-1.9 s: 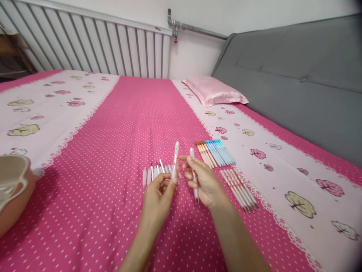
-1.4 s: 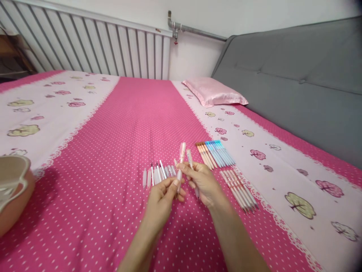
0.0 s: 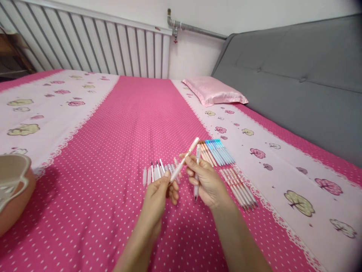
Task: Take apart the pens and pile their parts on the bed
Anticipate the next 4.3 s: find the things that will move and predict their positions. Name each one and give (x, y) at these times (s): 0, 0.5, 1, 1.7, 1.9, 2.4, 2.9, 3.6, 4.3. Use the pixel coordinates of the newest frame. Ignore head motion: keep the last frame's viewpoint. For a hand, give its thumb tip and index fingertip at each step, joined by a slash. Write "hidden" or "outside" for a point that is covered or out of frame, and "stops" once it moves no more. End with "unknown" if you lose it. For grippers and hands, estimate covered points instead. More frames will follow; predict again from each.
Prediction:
white and pink pen: (184, 160) (183, 159) (183, 161) (189, 157) (179, 166) (165, 163) hidden hidden hidden
white and pink pen: (197, 172) (197, 173) (196, 174) (203, 171) (210, 170) (193, 166) (210, 166) (190, 165) (193, 175)
left hand: (171, 171)/(178, 189) (181, 177)/(173, 172) (168, 171)/(177, 192) (173, 173)/(180, 182) (170, 172)/(178, 181) (169, 172)/(168, 174) (160, 175)/(157, 181) (149, 178)/(152, 178) (148, 172)/(145, 165)
right hand: (185, 158)/(182, 157) (184, 159)/(180, 157) (184, 159)/(179, 157) (195, 152)/(190, 153) (204, 149)/(200, 148) (184, 168)/(187, 172) (201, 152)/(200, 153) (183, 169)/(181, 169) (189, 156)/(182, 166)

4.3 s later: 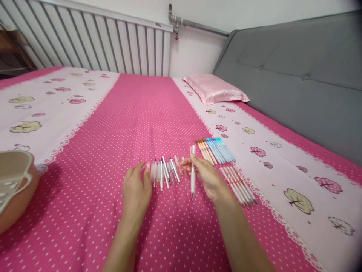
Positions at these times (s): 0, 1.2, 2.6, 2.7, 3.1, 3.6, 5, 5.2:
white and pink pen: (193, 172) (186, 159) (186, 159) (187, 159) (187, 160) (187, 159) (184, 155) (178, 159)
left hand: (148, 169)/(146, 162) (183, 177)/(173, 170) (182, 176)/(176, 172) (180, 174)/(177, 173) (173, 171)/(180, 183) (178, 175)/(175, 174) (154, 170)/(150, 170) (156, 169)/(152, 170)
right hand: (190, 153)/(183, 163) (185, 161)/(182, 154) (188, 159)/(185, 153) (188, 159)/(185, 153) (188, 160)/(184, 153) (188, 159)/(185, 152) (185, 155)/(182, 165) (177, 160)/(176, 169)

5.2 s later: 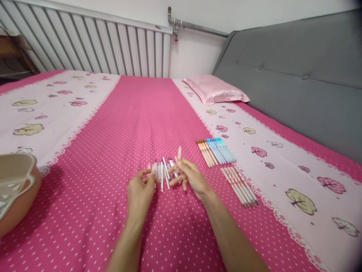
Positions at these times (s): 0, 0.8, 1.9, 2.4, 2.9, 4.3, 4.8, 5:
white and pink pen: (178, 160) (185, 165) hidden hidden hidden hidden hidden hidden
bunch of pink pens: (240, 186) (240, 186) (234, 183) (197, 175) (194, 180) (210, 192) stops
pink patterned pen: hidden hidden hidden (187, 178) (178, 162) (191, 162) stops
left hand: (157, 170)/(153, 171) (168, 174)/(162, 169) (171, 173)/(168, 172) (190, 186)/(191, 179) (180, 175)/(183, 172) (183, 178)/(183, 183) (181, 177)/(175, 171) (174, 171)/(180, 187)
right hand: (177, 161)/(177, 170) (187, 165)/(191, 173) (219, 171)/(222, 172) (185, 157)/(192, 164) (191, 152)/(192, 164) (189, 161)/(188, 163) (191, 161)/(186, 157) (192, 161)/(188, 158)

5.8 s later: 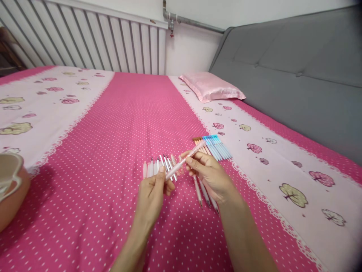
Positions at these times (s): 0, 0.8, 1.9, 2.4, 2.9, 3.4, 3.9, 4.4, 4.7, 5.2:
pink patterned pen: (186, 160) (186, 161) (190, 160) (178, 157) (173, 162) hidden hidden hidden hidden hidden
pink patterned pen: hidden hidden hidden hidden hidden (209, 183) (196, 166) (184, 162) (183, 162) (184, 166)
left hand: (166, 169)/(173, 188) (172, 171)/(179, 185) (165, 171)/(168, 185) (144, 170)/(138, 172) (148, 171)/(143, 176) (149, 169)/(143, 172) (181, 178)/(177, 176) (182, 179)/(177, 178) (181, 179)/(178, 178) (175, 172)/(184, 180)
right hand: (186, 158)/(182, 156) (188, 158)/(184, 156) (213, 141)/(210, 146) (173, 159)/(173, 164) (171, 169)/(175, 175) (208, 176)/(209, 179) (197, 164)/(197, 161) (178, 165)/(183, 166) (177, 166)/(181, 167) (186, 163)/(180, 160)

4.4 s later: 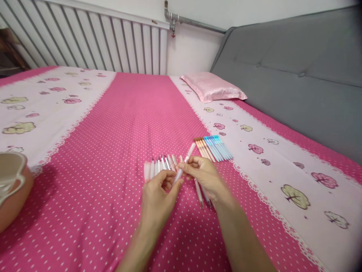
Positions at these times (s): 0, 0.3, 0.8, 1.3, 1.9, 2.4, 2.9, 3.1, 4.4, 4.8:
pink patterned pen: (185, 162) (184, 162) (186, 166) (189, 160) (192, 156) (191, 158) (190, 158) (189, 158) (190, 160) (191, 151)
left hand: (183, 179)/(178, 178) (182, 179)/(179, 178) (176, 173)/(185, 180) (175, 173)/(181, 183) (176, 172)/(176, 178) (179, 176)/(172, 172) (178, 175)/(172, 170) (178, 174)/(173, 172) (165, 169)/(167, 186) (149, 170)/(148, 170)
right hand: (180, 165)/(184, 166) (178, 166)/(183, 167) (187, 163)/(181, 160) (187, 161)/(182, 157) (190, 157)/(186, 153) (192, 156)/(188, 152) (192, 155)/(187, 151) (191, 156)/(186, 153) (207, 145)/(204, 148) (188, 152)/(183, 155)

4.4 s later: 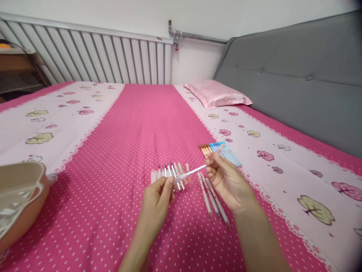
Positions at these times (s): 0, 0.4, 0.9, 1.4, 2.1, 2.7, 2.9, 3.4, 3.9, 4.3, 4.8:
pink patterned pen: (198, 168) (198, 159) (176, 172) (183, 168) hidden hidden hidden hidden hidden hidden hidden
pink patterned pen: hidden hidden hidden hidden (218, 201) (204, 181) (195, 176) (189, 167) (190, 170) (191, 170) (193, 169)
left hand: (173, 177)/(175, 195) (157, 177)/(156, 178) (167, 185)/(162, 178) (163, 187)/(162, 182) (166, 185)/(164, 183) (191, 189)/(188, 188) (194, 193)/(188, 186) (186, 186)/(182, 183) (189, 190)/(188, 186) (188, 190)/(188, 190) (186, 186)/(184, 186)
right hand: (215, 153)/(212, 156) (195, 160)/(190, 163) (173, 174)/(169, 177) (178, 176)/(184, 184) (214, 187)/(216, 186) (205, 174)/(205, 173) (196, 169)/(195, 166) (185, 172)/(187, 174) (186, 174)/(185, 175) (187, 174)/(186, 177) (192, 164)/(192, 169)

